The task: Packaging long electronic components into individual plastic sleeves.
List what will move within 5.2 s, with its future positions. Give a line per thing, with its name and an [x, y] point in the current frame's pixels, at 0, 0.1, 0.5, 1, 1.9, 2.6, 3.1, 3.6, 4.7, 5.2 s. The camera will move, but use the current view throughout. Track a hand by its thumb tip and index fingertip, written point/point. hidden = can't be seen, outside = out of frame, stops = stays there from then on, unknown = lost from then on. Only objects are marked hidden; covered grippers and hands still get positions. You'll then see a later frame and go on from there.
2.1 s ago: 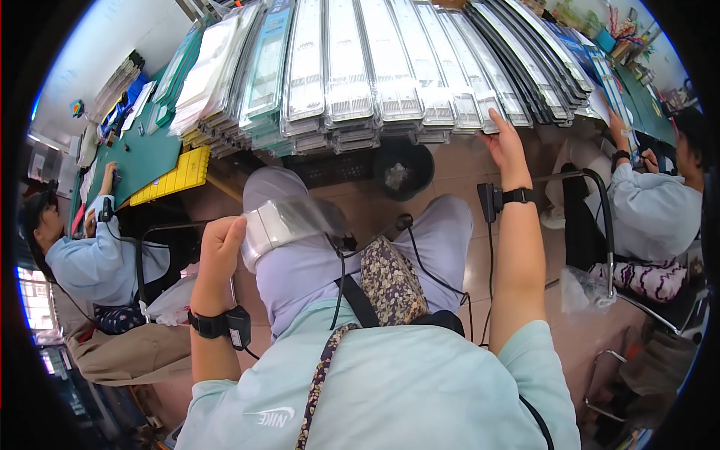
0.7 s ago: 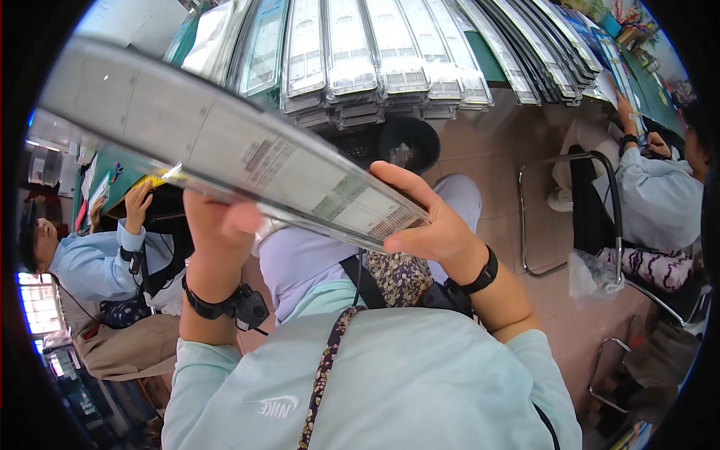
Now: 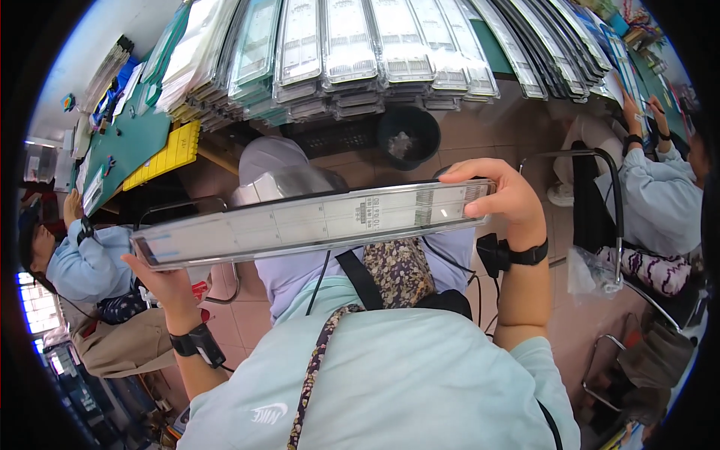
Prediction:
long clear and black plastic case: [315, 223] [327, 231] [320, 251] [311, 235] [297, 243] [297, 243] [297, 243] [432, 226] [429, 298] [463, 287]
clear plastic sleeve: hidden hidden hidden hidden [280, 198] [285, 193] [298, 187] [352, 168] [412, 226] [414, 152]
left hand: [126, 257]/[145, 232] [141, 256]/[161, 250] [225, 265]/[224, 272] [255, 248]/[242, 251] [284, 225]/[264, 203] [293, 222]/[270, 182] [286, 222]/[261, 184] [283, 220]/[260, 183] [306, 238]/[305, 219] [361, 204]/[344, 196]
right hand: [468, 213]/[447, 181] [463, 209]/[439, 181] [397, 204]/[383, 191] [363, 191]/[370, 186] [305, 207]/[315, 202] [303, 199]/[316, 192] [346, 171]/[362, 171] [483, 156]/[506, 167] [475, 248]/[494, 248] [434, 285]/[502, 240]

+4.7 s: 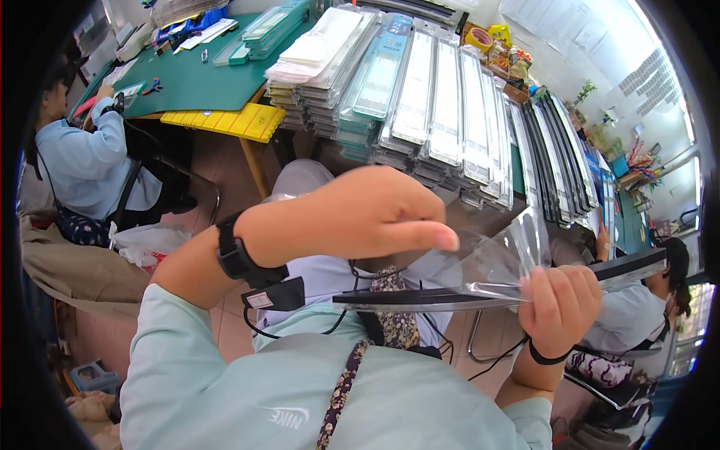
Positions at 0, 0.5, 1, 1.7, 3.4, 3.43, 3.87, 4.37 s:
long clear and black plastic case: [501, 295] [514, 293] [503, 296] [502, 299] [493, 308] [492, 309] [492, 300] [528, 258]
clear plastic sleeve: [504, 253] [524, 219] [531, 299] [513, 239] [451, 259] [446, 265] [449, 245] [453, 219]
left hand: [439, 243]/[417, 235] [499, 232]/[485, 227] [457, 291]/[465, 281] [450, 255]/[436, 246] [440, 287]/[436, 288] [433, 300]/[429, 300] [426, 336]/[412, 301] [420, 296]/[407, 264]
right hand: [523, 275]/[540, 269] [499, 291]/[544, 265] [502, 296]/[532, 220] [510, 266]/[538, 225] [507, 276]/[538, 280] [509, 275]/[539, 282] [523, 247]/[544, 269] [615, 311]/[603, 226]

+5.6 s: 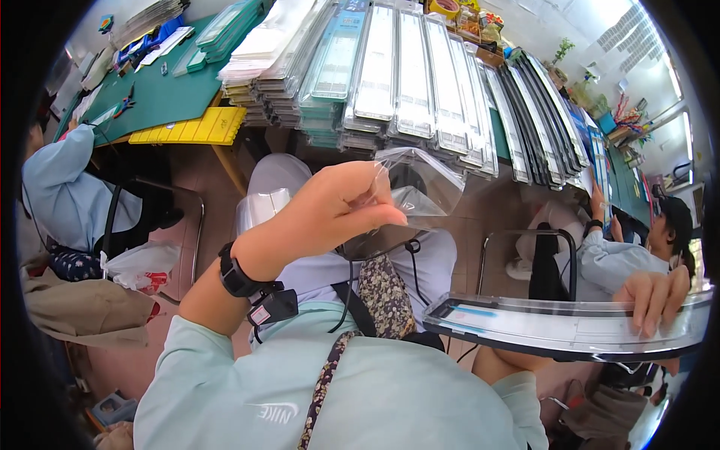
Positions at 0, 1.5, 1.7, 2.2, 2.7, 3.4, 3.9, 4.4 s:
long clear and black plastic case: [574, 328] [541, 301] [538, 298] [540, 301] [566, 313] [587, 324] [583, 314] [518, 338]
clear plastic sleeve: [416, 189] [445, 231] [433, 225] [445, 234] [445, 256] [476, 253] [515, 286] [403, 278]
left hand: [393, 222]/[377, 214] [416, 269]/[438, 238] [408, 258]/[432, 230] [412, 263]/[444, 236] [421, 291]/[452, 255] [440, 295]/[479, 255] [469, 306]/[496, 252] [380, 310]/[359, 253]
right hand: [654, 381]/[673, 301] [666, 382]/[672, 341] [662, 375]/[663, 332] [657, 344]/[659, 314] [659, 334]/[658, 323] [670, 347]/[659, 321] [645, 386]/[656, 318] unknown

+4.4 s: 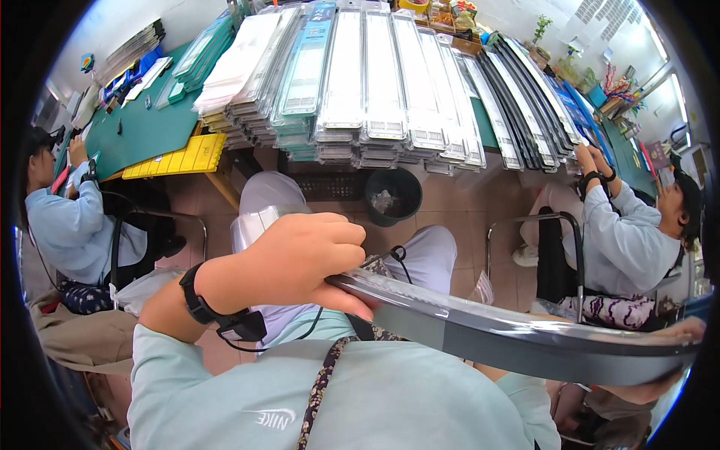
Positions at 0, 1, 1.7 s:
long clear and black plastic case: [506, 337] [479, 383] [450, 308]
clear plastic sleeve: [377, 287] [480, 378] [487, 267]
left hand: [358, 320]/[331, 267] [458, 390]/[377, 345] [431, 299]/[388, 266]

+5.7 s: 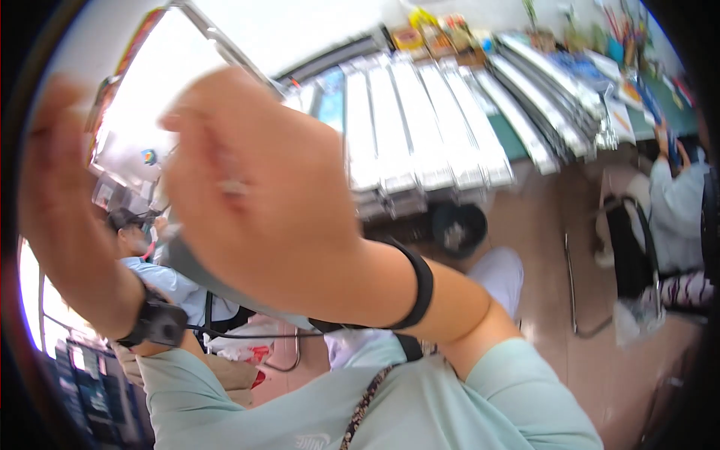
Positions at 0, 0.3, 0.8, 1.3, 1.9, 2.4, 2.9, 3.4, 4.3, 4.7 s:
long clear and black plastic case: [208, 276] [242, 315] [226, 353] [210, 362] [160, 356] [176, 328] [192, 300] [217, 309] [170, 312] [191, 336]
clear plastic sleeve: [208, 276] [235, 318] [212, 359] [197, 367] [161, 356] [176, 327] [192, 300] [217, 309] [161, 299] [176, 362]
right hand: [190, 154]/[192, 148] [235, 131]/[219, 147] [224, 200]/[186, 176] [193, 243]/[163, 196] [154, 281]/[113, 225] [158, 260]/[137, 167] [175, 216]/[188, 161] [204, 275]/[196, 207] [149, 335]/[171, 281] [179, 388]/[204, 362]

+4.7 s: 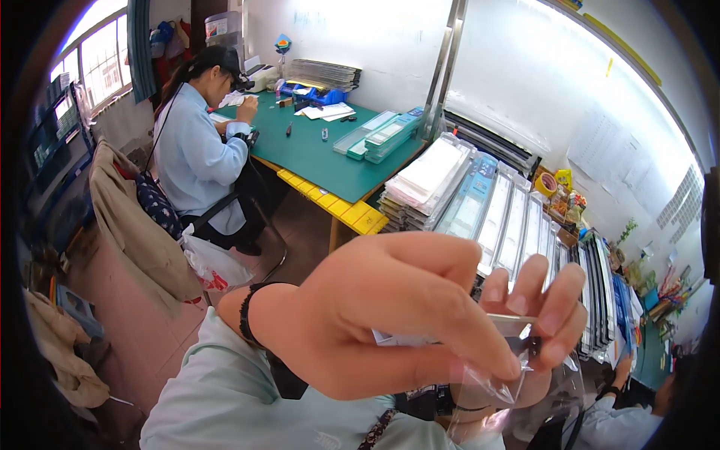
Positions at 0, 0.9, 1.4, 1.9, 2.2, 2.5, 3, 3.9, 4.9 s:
long clear and black plastic case: [495, 335] [480, 353] [472, 316] [470, 310] [472, 320] [441, 316] [518, 380] [572, 385] [562, 340]
clear plastic sleeve: [501, 360] [469, 354] [462, 314] [467, 309] [468, 319] [441, 316] [518, 380] [572, 385] [562, 340]
left hand: [468, 370]/[498, 363] [413, 392]/[391, 397] [399, 349]/[380, 352] [402, 321]/[392, 339] [406, 317]/[402, 343] [367, 332]/[355, 293] [364, 319]/[366, 274] [390, 210]/[382, 236] [387, 224]/[367, 245]
right hand: [548, 384]/[542, 365] [536, 422]/[521, 348] [530, 341]/[503, 314] [535, 333]/[500, 307] [540, 342]/[501, 314] [496, 329]/[472, 297] [464, 383]/[442, 367] [572, 385]/[584, 379] [564, 336]/[572, 325]

